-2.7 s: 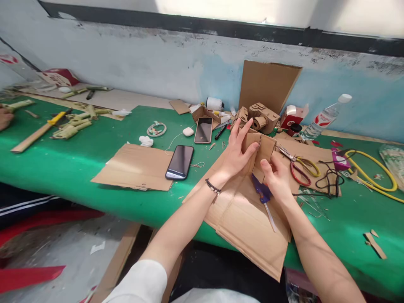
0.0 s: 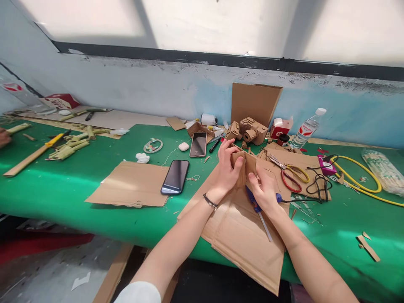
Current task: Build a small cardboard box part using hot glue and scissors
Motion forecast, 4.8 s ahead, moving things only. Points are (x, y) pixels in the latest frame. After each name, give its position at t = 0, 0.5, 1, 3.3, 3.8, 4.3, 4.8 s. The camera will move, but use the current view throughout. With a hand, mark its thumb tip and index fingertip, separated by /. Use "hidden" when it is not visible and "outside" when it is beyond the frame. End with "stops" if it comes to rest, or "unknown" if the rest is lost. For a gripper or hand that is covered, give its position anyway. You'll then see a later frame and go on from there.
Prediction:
small folded cardboard box part: (249, 165) (247, 166) (254, 159) (242, 169) (244, 168) (246, 168) (242, 170)
left hand: (241, 157)/(239, 152) (241, 157)/(240, 152) (244, 159)/(236, 138) (235, 154)/(234, 155) (239, 153)/(236, 153) (243, 154)/(246, 148) (240, 166)/(241, 160)
right hand: (249, 173)/(245, 168) (247, 174)/(243, 168) (264, 162)/(261, 161) (244, 179)/(239, 165) (247, 175)/(241, 165) (247, 175)/(243, 162) (244, 191)/(240, 168)

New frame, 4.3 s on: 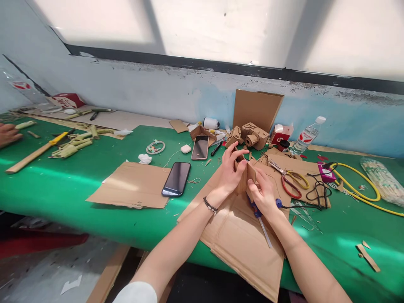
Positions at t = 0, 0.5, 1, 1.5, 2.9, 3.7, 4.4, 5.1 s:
blue hot glue gun: (256, 207) (256, 207) (256, 207) (286, 205) (268, 195) stops
left hand: (245, 159)/(248, 153) (241, 170)/(243, 165) (236, 171)/(238, 165) (243, 169)/(241, 163) (245, 168)/(242, 161) stops
right hand: (248, 179)/(244, 166) (244, 196)/(241, 173) (270, 201)/(262, 196) (272, 202)/(269, 198) (257, 196)/(258, 198) (258, 195)/(261, 203) (257, 196)/(262, 206) (256, 198)/(265, 212)

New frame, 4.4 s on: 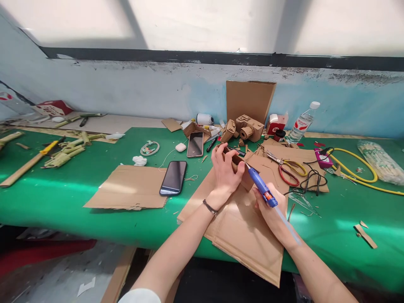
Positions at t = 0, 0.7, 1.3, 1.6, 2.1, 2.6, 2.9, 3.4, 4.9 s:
right hand: (254, 188)/(260, 197) (254, 189)/(263, 202) (254, 191)/(265, 203) (254, 191)/(265, 204) (256, 194)/(256, 190) (254, 192)/(255, 193) stops

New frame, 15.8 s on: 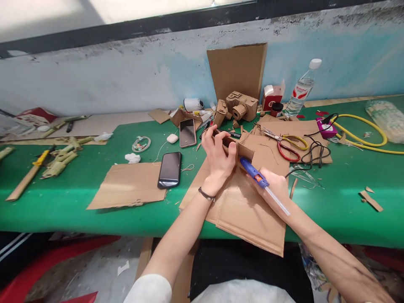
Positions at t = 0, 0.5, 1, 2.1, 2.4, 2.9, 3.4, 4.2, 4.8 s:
small folded cardboard box part: (239, 151) (238, 150) (242, 149) (249, 143) (249, 139) (249, 138) (250, 139) (245, 140) (243, 150)
left hand: (231, 142)/(228, 136) (232, 142)/(228, 136) (234, 140)/(230, 135) (246, 124)/(243, 124) (246, 120)/(242, 122) (245, 118)/(242, 121) (247, 121)/(243, 124) (241, 120)/(238, 122) (238, 139)/(235, 135)
right hand: (251, 175)/(259, 182) (248, 176)/(252, 174) (248, 174)/(259, 181) (250, 170)/(258, 178) (248, 172)/(258, 179) (248, 173)/(258, 181) (250, 170)/(258, 178) (248, 176)/(256, 181) (248, 179)/(256, 181)

